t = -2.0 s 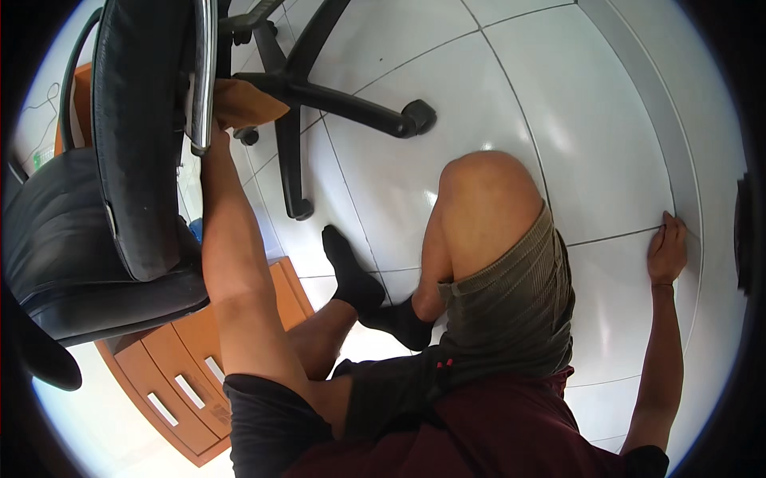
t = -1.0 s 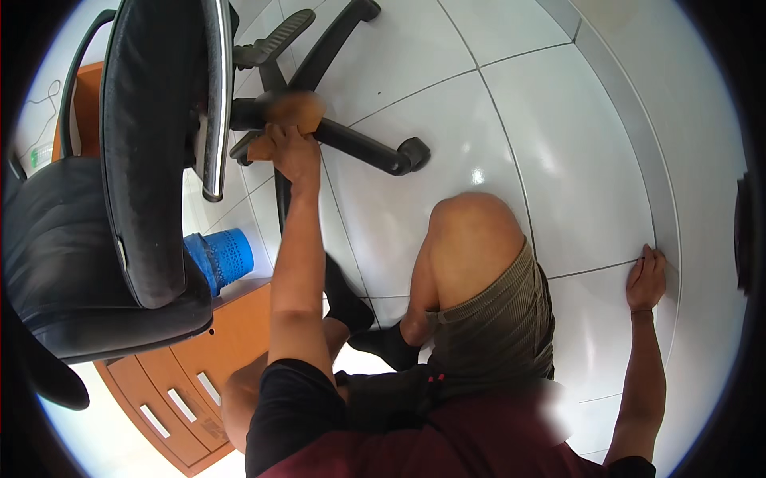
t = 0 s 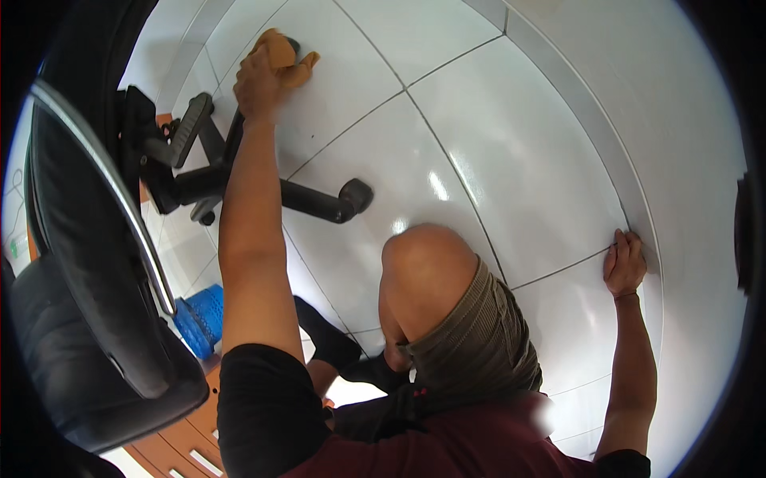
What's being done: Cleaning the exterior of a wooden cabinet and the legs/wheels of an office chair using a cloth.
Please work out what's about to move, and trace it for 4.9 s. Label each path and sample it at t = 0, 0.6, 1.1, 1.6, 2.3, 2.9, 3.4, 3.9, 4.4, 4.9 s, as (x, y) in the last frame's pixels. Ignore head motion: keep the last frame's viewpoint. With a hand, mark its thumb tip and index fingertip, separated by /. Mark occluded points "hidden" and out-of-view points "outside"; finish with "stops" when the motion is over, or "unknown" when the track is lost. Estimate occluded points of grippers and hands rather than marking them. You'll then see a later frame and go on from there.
orange-brown cleaning cloth: (283, 57) (247, 111) (278, 66) (260, 156) (242, 100) (262, 151) (383, 211) (235, 203) (250, 200) (225, 204)
left hand: (273, 69)/(260, 51) (222, 95)/(210, 99) (272, 80)/(265, 51) (252, 166)/(246, 150) (243, 102)/(227, 99) (255, 152)/(254, 134) (373, 220)/(376, 205) (235, 201)/(228, 198) (217, 196)/(214, 187) (197, 199)/(203, 194)

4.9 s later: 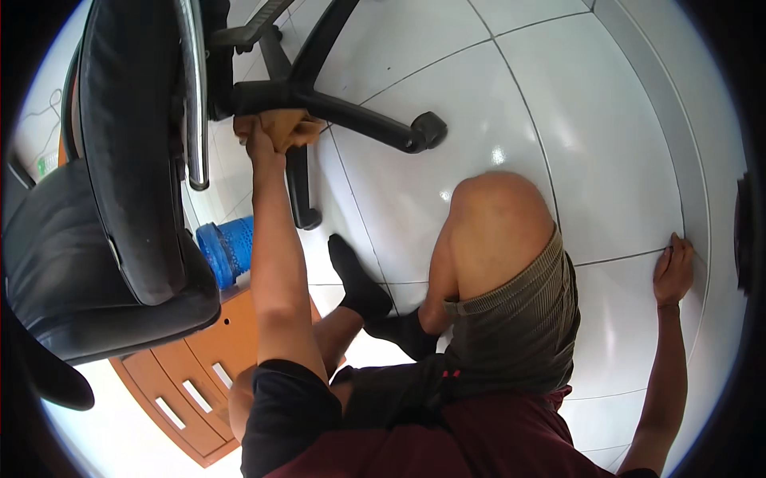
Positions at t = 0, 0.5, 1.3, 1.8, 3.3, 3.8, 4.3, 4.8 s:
orange-brown cleaning cloth: (283, 125) (278, 102) (319, 65) (361, 86) (294, 126) (337, 112) (337, 147) (291, 185)
left hand: (254, 115)/(261, 113) (282, 110)/(258, 101) (325, 79)/(312, 64) (363, 88)/(357, 84) (255, 127)/(257, 118) (359, 106)/(330, 112) (340, 157)/(321, 154) (299, 199)/(288, 191)

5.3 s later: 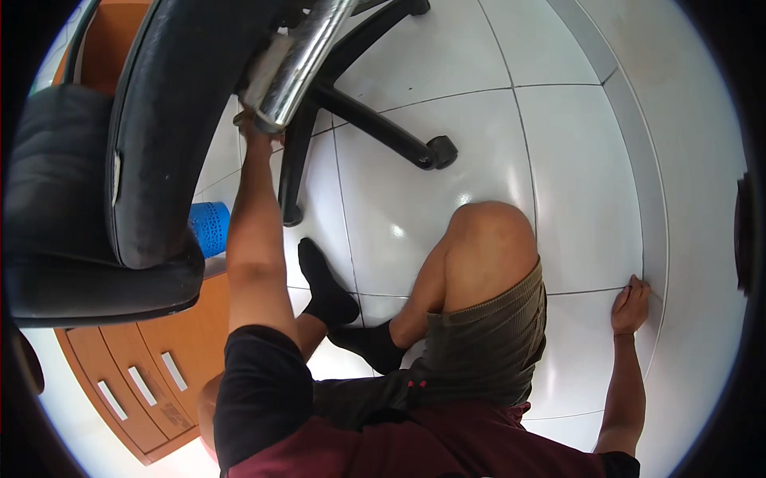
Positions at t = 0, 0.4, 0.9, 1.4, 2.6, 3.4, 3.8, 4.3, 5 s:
orange-brown cleaning cloth: (249, 121) (271, 162) (269, 208) (271, 284) (213, 253) (265, 289) (248, 229) (224, 193) (328, 233)
black wheeled office chair: (186, 84) (186, 84) (186, 84) (186, 84) (242, 1) (166, 108) (194, 100) (202, 89) (149, 157)
left hand: (258, 116)/(265, 115) (272, 169)/(268, 161) (274, 221)/(269, 201) (252, 262)/(243, 253) (174, 232)/(175, 249) (209, 256)/(161, 187) (235, 198)/(211, 152) (178, 166)/(173, 150) (254, 255)/(277, 217)
right hand: (628, 284)/(634, 271) (630, 278)/(635, 265) (631, 264)/(636, 253) (427, 84)/(435, 72) (381, 131)/(410, 127) unknown

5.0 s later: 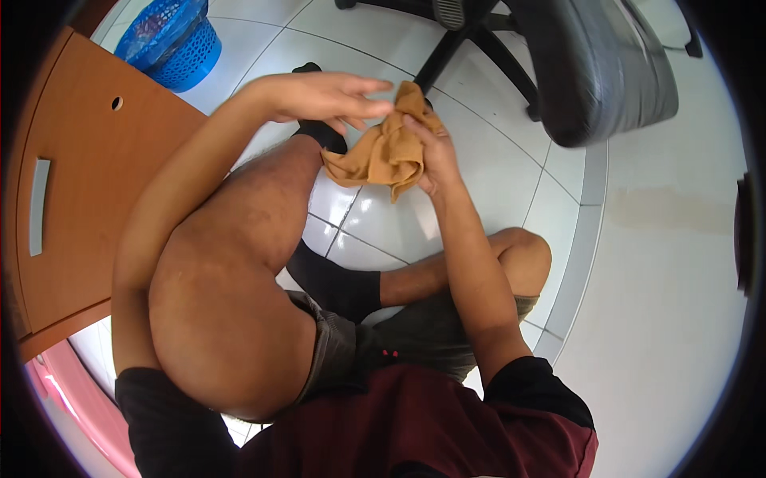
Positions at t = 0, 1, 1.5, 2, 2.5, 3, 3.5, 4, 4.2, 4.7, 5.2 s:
orange-brown cleaning cloth: (388, 148) (482, 32) (474, 58) (470, 67) (501, 60) (506, 63) (506, 60) (499, 68) (524, 104) (525, 103) (496, 61)
left hand: (389, 103)/(384, 96) (279, 136)/(302, 136) (277, 142)/(298, 142) (272, 141)/(292, 141) (272, 138)/(292, 140) (279, 140)/(297, 142) (281, 131)/(298, 130) (286, 133)/(303, 132) (289, 130)/(306, 129) (297, 131)/(312, 131) (289, 128)/(307, 129)
right hand: (421, 112)/(414, 101) (493, 32)/(492, 25) (482, 33)/(509, 27) (472, 46)/(494, 43) (525, 36)/(536, 44) (509, 36)/(516, 41) (505, 31)/(506, 35) (497, 43)/(508, 41) (527, 93)/(542, 90) (550, 88)/(555, 95) (475, 75)/(476, 64)

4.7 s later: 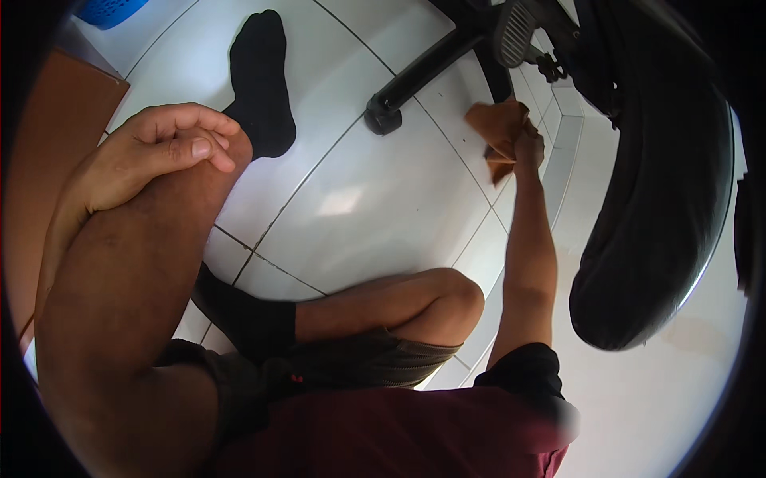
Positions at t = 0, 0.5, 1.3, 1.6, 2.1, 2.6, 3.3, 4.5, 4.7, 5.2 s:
orange-brown cleaning cloth: (499, 131) (492, 82) (463, 154) (486, 180) (464, 160) (458, 181) (458, 169) (463, 217) (459, 223) (447, 218)
left hand: (222, 143)/(246, 137) (211, 136)/(239, 133) (220, 155)/(238, 133) (193, 164)/(210, 118) (231, 147)/(215, 80) (234, 145)/(214, 80) (238, 142)/(218, 79) (426, 240)/(431, 213) (415, 291)/(422, 274) (374, 257)/(381, 244)
right hand: (533, 130)/(534, 137) (461, 86)/(468, 76) (457, 170)/(466, 156) (497, 184)/(499, 179) (472, 171)/(480, 166) (467, 177)/(467, 182) (438, 184)/(443, 178) (515, 227)/(494, 196) (512, 232)/(490, 201) (507, 227)/(499, 184)

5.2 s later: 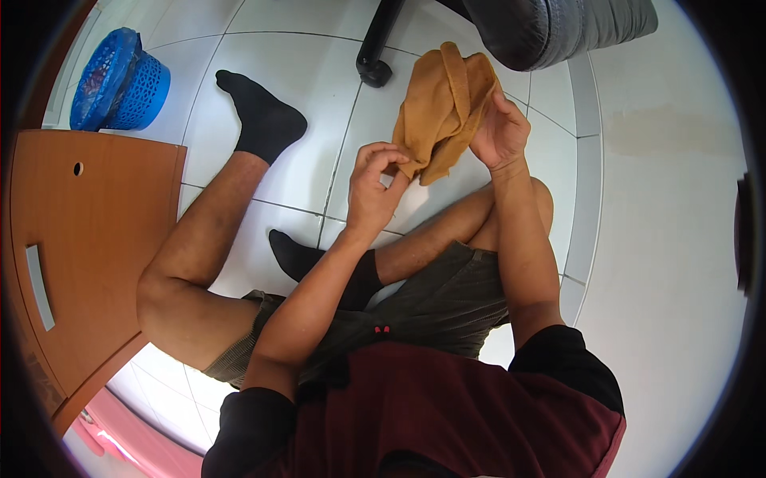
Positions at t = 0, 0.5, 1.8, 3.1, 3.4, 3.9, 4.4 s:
orange-brown cleaning cloth: (445, 112) (438, 106) (449, 115) (466, 126) (462, 125) stops
left hand: (408, 176)/(408, 162) (411, 169)/(405, 157) (388, 216)/(391, 210) (331, 91)/(326, 92) (333, 94)/(329, 94) (342, 92)/(340, 92) (136, 29)/(137, 33)

